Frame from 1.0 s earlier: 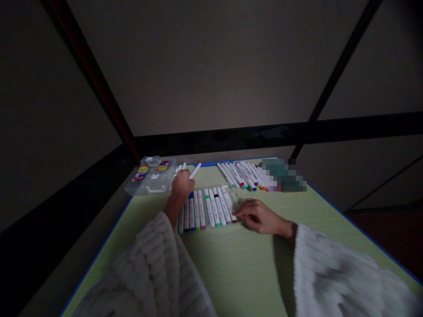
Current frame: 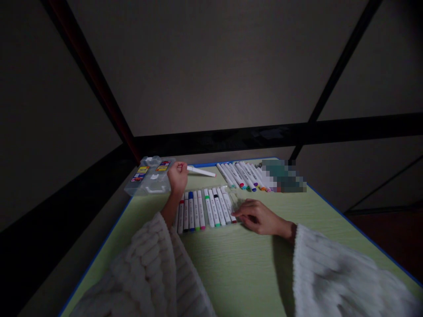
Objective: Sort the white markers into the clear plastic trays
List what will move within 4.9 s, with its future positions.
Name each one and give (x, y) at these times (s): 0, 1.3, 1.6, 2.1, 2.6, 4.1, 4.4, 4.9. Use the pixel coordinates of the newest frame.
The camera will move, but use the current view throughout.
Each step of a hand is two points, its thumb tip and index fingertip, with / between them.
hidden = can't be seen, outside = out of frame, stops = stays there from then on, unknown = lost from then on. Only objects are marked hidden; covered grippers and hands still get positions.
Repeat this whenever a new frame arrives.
white marker with pink ends: (200, 172) (217, 186) (219, 189) (220, 192) (219, 193) (222, 194) stops
left hand: (185, 165)/(186, 165) (202, 167)/(197, 172) (205, 170)/(200, 173) (207, 170)/(202, 175) (209, 170)/(203, 177) (214, 177)/(212, 176) stops
right hand: (240, 217)/(233, 220) (238, 208)/(238, 208) (237, 209)/(239, 206) (237, 210)/(236, 206) (236, 214)/(228, 209) (235, 213)/(227, 207) (234, 215)/(226, 209) (234, 217)/(228, 210)

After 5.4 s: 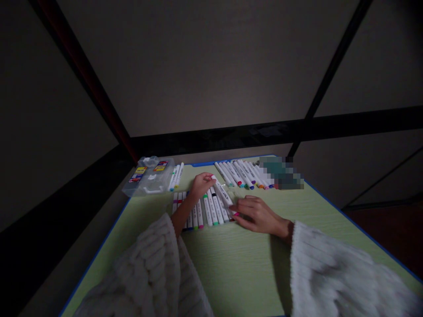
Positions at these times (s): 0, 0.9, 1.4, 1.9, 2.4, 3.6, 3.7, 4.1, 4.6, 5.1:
left hand: (215, 181)/(214, 177) (219, 187)/(221, 182) (219, 187)/(222, 183) (219, 189)/(225, 180) (219, 190)/(226, 179) (216, 188)/(227, 180) (216, 188)/(226, 180) (217, 188)/(226, 180) (217, 188)/(225, 180) (217, 189)/(222, 177)
right hand: (235, 216)/(230, 212) (233, 222)/(230, 219) (233, 221)/(231, 219) (233, 222)/(232, 220) (234, 223)/(233, 221) (233, 222)/(232, 221) (233, 222)/(232, 220) (233, 225)/(230, 218) (232, 222)/(231, 219) (234, 217)/(231, 214)

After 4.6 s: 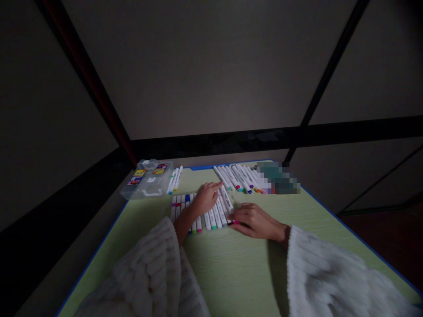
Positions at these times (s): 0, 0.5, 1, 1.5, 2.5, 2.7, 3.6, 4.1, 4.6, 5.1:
white marker with pink ends: (228, 203) (229, 197) (234, 188) (237, 182) stops
right hand: (231, 226)/(229, 223) (232, 221)/(229, 218) (236, 209)/(233, 206) (238, 202)/(235, 200) (243, 195)/(243, 193) (244, 194)/(243, 192) (244, 195)/(243, 189) (244, 195)/(243, 189) (236, 205)/(233, 205) (233, 213)/(229, 215)

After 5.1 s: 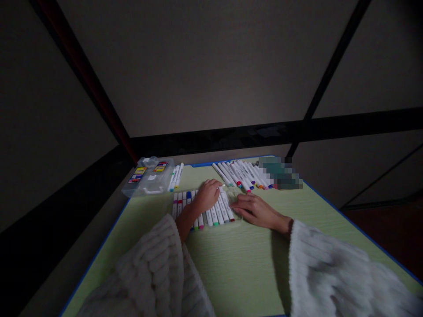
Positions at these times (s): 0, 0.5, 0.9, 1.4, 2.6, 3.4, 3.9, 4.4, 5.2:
white marker with yellow ends: (179, 176) (179, 176) (179, 176) (179, 176) (179, 176) (181, 172) (181, 171) (182, 172) (188, 171)
left hand: (218, 189)/(223, 188) (218, 189)/(223, 188) (218, 190)/(223, 188) (218, 190)/(224, 188) (210, 185)/(214, 183) (183, 181)/(182, 178) (183, 183)/(181, 178) (184, 184)/(182, 180) (185, 178)/(184, 174)
right hand: (235, 209)/(231, 211) (236, 212)/(229, 212) (235, 212)/(228, 210) (237, 207)/(238, 210) (236, 208)/(240, 210) stops

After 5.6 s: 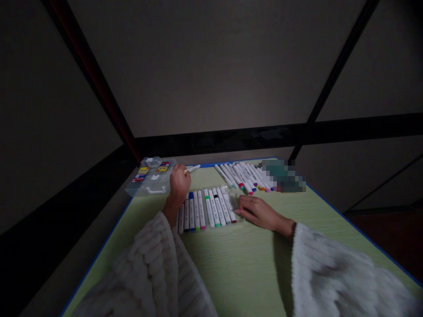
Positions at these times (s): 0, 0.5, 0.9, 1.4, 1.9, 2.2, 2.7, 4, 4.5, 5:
white marker with yellow ends: (192, 169) (196, 170) (206, 173) (217, 181) (221, 187) (221, 189) (223, 194) (225, 198) stops
left hand: (186, 171)/(188, 171) (186, 169)/(187, 169) (192, 169)/(190, 170) (200, 168)/(198, 170) (207, 171)/(202, 174) (207, 172)/(203, 175) (211, 176)/(207, 179) (220, 187)/(221, 180) (217, 186)/(222, 181) (220, 188)/(228, 181)
right hand: (236, 211)/(242, 216) (236, 211)/(242, 215) (236, 211)/(242, 215) (235, 213)/(241, 217) (238, 208)/(242, 212) (239, 204)/(241, 205) (237, 213)/(237, 209) (232, 223)/(226, 215) (233, 221)/(230, 219) (232, 222)/(229, 218)

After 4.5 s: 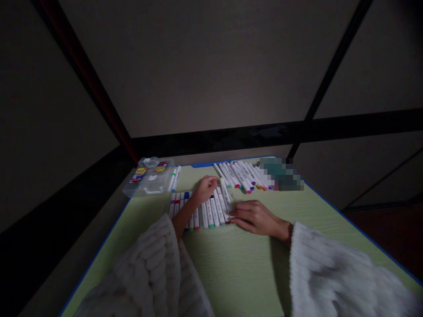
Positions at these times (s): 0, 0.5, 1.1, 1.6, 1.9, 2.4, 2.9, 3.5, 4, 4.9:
white marker with yellow ends: (227, 197) (227, 199) (228, 200) (228, 203) stops
left hand: (216, 185)/(221, 181) (219, 188)/(227, 181) (219, 188)/(226, 181) (221, 188)/(226, 183) (223, 190)/(227, 184) (224, 190)/(227, 185) (224, 189)/(228, 186) (223, 189)/(225, 181) stops
right hand: (233, 221)/(230, 219) (232, 223)/(229, 218) (232, 224)/(229, 219) (233, 225)/(230, 217) (233, 227)/(229, 217) stops

